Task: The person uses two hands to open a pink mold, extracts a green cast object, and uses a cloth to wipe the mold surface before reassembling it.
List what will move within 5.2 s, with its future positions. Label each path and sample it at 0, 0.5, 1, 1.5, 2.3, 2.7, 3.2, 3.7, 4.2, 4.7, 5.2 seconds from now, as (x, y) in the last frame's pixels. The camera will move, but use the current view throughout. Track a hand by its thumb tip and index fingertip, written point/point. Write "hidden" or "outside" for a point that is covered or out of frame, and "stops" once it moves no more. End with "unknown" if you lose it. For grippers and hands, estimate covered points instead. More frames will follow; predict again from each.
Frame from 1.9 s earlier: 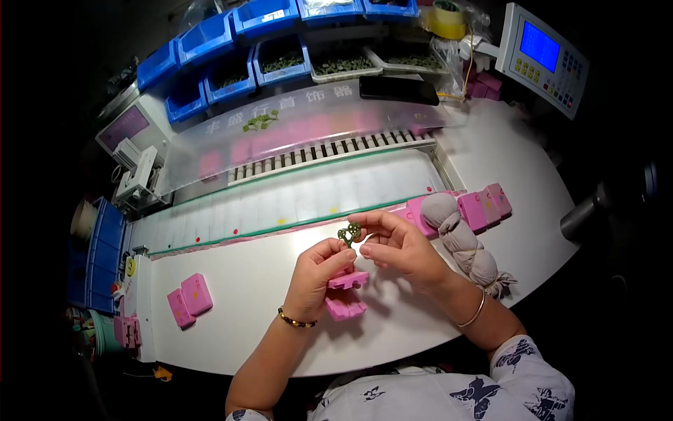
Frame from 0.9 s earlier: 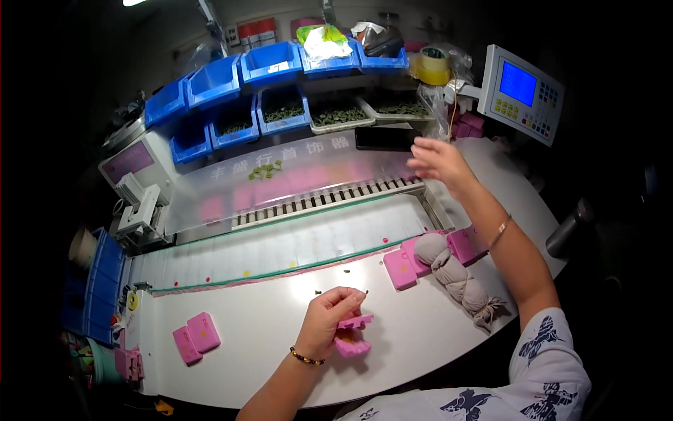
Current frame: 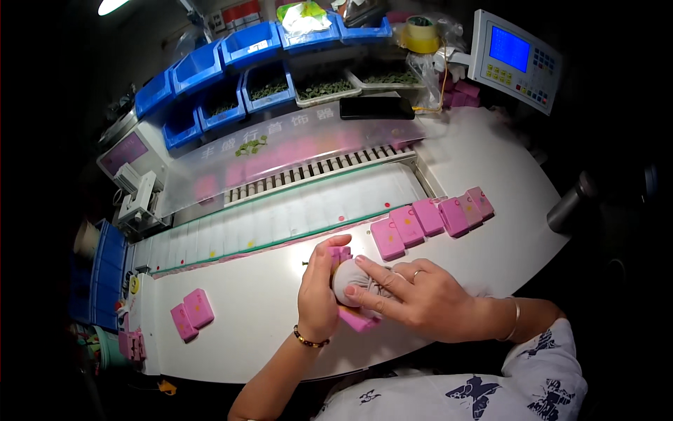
pink rubber mold: (349, 300) (330, 290) (331, 274) (307, 274) (267, 257) (306, 263) (333, 278) (350, 294) (251, 225) (223, 224) (223, 224)
pink rubber mold: (199, 307) (199, 307) (199, 307) (199, 307) (199, 307) (199, 307) (199, 307) (199, 307) (199, 307) (199, 307) (289, 284)
knotted grey cloth: (368, 284) (367, 261) (362, 268) (383, 239) (403, 240) (432, 222) (461, 235) stops
left hand: (314, 248)/(340, 238) (302, 253)/(327, 247) (312, 259)/(327, 246) (275, 253)/(318, 256) (234, 264)/(272, 255) (285, 258)/(311, 251) (328, 283)/(318, 264) (335, 317)/(340, 285) (260, 234)/(241, 225) (212, 297)/(195, 256) (302, 306)/(283, 250)
right hand: (390, 302)/(354, 285) (404, 282)/(372, 258) (376, 292)/(340, 277) (401, 270)/(377, 249) (417, 267)/(387, 252) (423, 237)/(407, 208) (346, 282)/(346, 264) (366, 291)/(349, 272) (366, 281)/(357, 234) (364, 326)/(341, 304) (329, 279)/(317, 252)

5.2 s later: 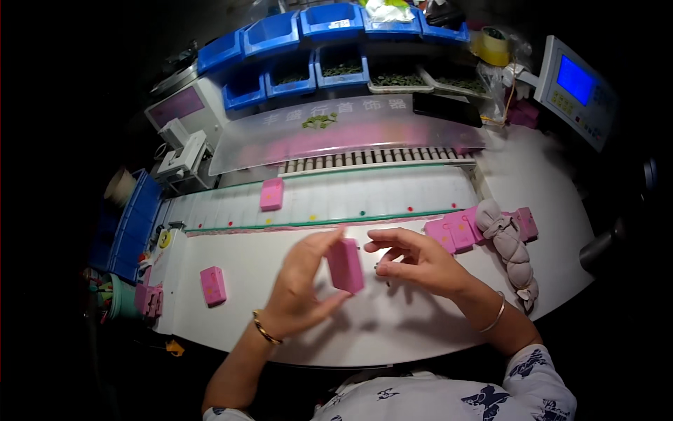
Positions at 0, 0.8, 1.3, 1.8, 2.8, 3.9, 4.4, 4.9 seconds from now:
pink rubber mold: (346, 265) (404, 227) (366, 255) (371, 254) (384, 272) (388, 282) (390, 299) (377, 272)
green wax casting: hidden (378, 239) (357, 243) (380, 265) (374, 233) (397, 236) hidden hidden
left hand: (346, 291)/(343, 229) (396, 263)/(384, 209) (346, 216)/(366, 235) (343, 214)/(367, 237) (379, 241)/(381, 239) (389, 255)/(387, 255) (398, 272)/(403, 266) (363, 233)/(385, 247)
right hand: (380, 267)/(371, 238) (415, 245)/(410, 197) (368, 301)/(362, 281) (394, 265)/(397, 255) (404, 243)/(401, 239) (415, 225)/(397, 218) (438, 180)/(431, 173) (483, 196)/(490, 157)

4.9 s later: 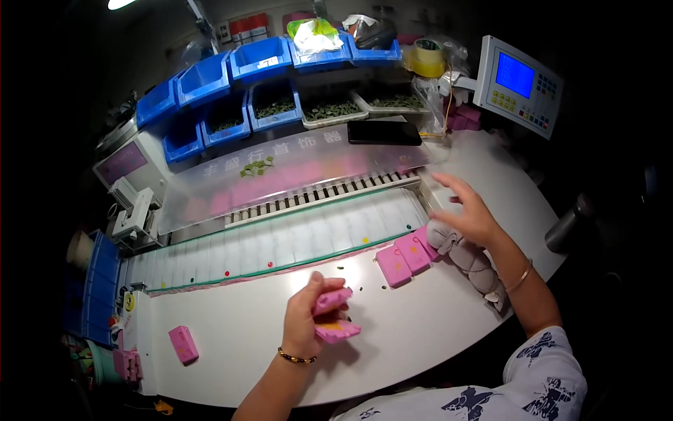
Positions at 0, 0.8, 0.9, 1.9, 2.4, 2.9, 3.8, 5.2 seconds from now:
pink rubber mold: (334, 316) (368, 317) (369, 323) (337, 311) (334, 322) (330, 305) (323, 293) (218, 264)
knotted grey cloth: (466, 259) (388, 307) (383, 314) (394, 290) (387, 283) (470, 277) (454, 271) (454, 271)
left hand: (317, 275)/(342, 284) (330, 277)/(362, 267) (331, 279)/(360, 269) (299, 285)/(308, 267) (293, 309)/(297, 283) (294, 282)/(333, 280) (330, 298)/(315, 283) (307, 363)/(304, 356)
right hand: (434, 215)/(436, 173) (406, 315)/(383, 296) (397, 327)/(374, 308) (406, 317)/(382, 298) (397, 311)/(377, 292) (410, 268)/(397, 242) (379, 297)/(378, 252) outside

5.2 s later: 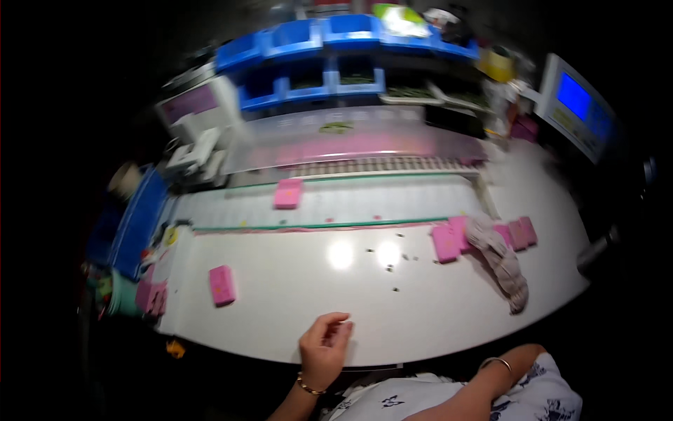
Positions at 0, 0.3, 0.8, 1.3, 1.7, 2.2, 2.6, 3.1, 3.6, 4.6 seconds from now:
pink rubber mold: (222, 285) (222, 285) (222, 285) (222, 285) (222, 285) (222, 285) (222, 285) (218, 282) (337, 265) (410, 263)
left hand: (345, 324)/(343, 317) (322, 318)/(324, 319) (295, 300)/(294, 301) unknown
right hand: outside outside (449, 395)/(449, 392) (447, 392)/(446, 392) (514, 339)/(533, 321) (516, 350)/(512, 351) (560, 321)/(568, 315) (519, 287)/(523, 273) (412, 292)/(408, 260) (412, 265)/(398, 246)

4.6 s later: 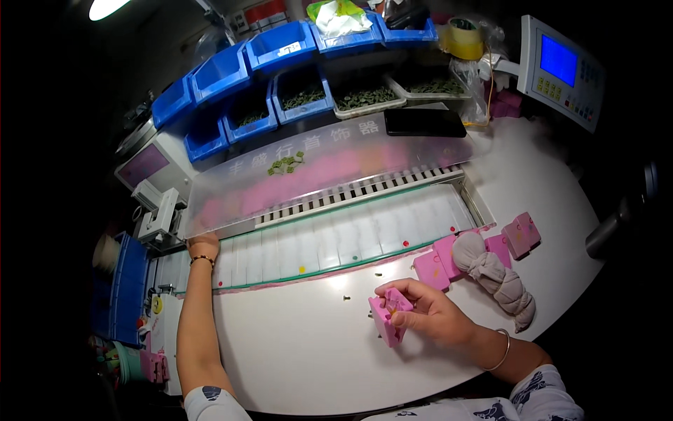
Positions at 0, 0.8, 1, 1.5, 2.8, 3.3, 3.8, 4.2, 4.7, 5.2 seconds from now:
pink rubber mold: (390, 316) (384, 325) (384, 326) (384, 324) (377, 327) (399, 291) (381, 288) (376, 292) (351, 323) (374, 336)
green wax casting: hidden hidden hidden hidden hidden hidden (361, 294) (358, 298) (345, 308) (365, 334)
left hand: (210, 225)/(203, 219) (226, 216)/(215, 209) (228, 221)/(216, 210) (232, 216)/(219, 204) (258, 209)/(235, 195) (371, 319)/(352, 255) (376, 310)/(362, 272) (374, 313)/(355, 275) (323, 281)/(348, 294) (353, 294)/(365, 307)
right hand: (392, 319)/(377, 293) (384, 330)/(372, 305) (384, 333)/(372, 305) (384, 333)/(372, 305) (373, 341)/(366, 310) (395, 306)/(395, 271) (412, 284)/(402, 249) (408, 288)/(399, 253) (374, 359)/(361, 349) (378, 341)/(382, 332)

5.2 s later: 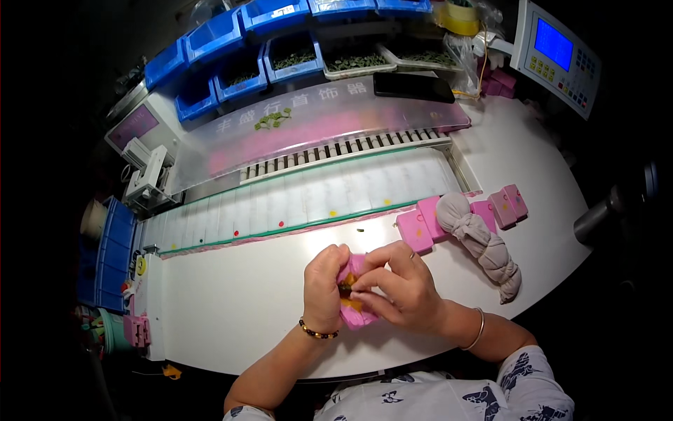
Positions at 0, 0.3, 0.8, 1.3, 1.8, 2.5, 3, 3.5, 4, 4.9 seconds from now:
pink rubber mold: (355, 292) (336, 289) (356, 312) (355, 305) (364, 315) (341, 294) (374, 276) (345, 284) (361, 293) (330, 287)
knotted grey cloth: (481, 242) (481, 242) (481, 242) (481, 242) (481, 242) (481, 242) (481, 242) (481, 242) (459, 233) (387, 259)
green wax casting: (346, 287) (376, 255) (358, 260) (348, 252) (364, 269) hidden hidden hidden hidden hidden
left hand: (335, 247)/(347, 262) (314, 234)/(338, 258) (363, 273)/(371, 267) (356, 265)/(362, 262) (375, 280)/(375, 276) (338, 244)/(355, 251) (344, 248)/(385, 253) (314, 239)/(365, 252) (333, 245)/(379, 253) (298, 255)/(332, 241)
right hand: (359, 296)/(364, 285) (386, 270)/(392, 264) (382, 280)/(380, 278) (377, 268)/(371, 262) (375, 264)/(372, 258) (420, 209)/(408, 191) (392, 306)/(371, 290) (436, 285)/(425, 262) (463, 260)/(463, 210) (401, 310)/(376, 285)

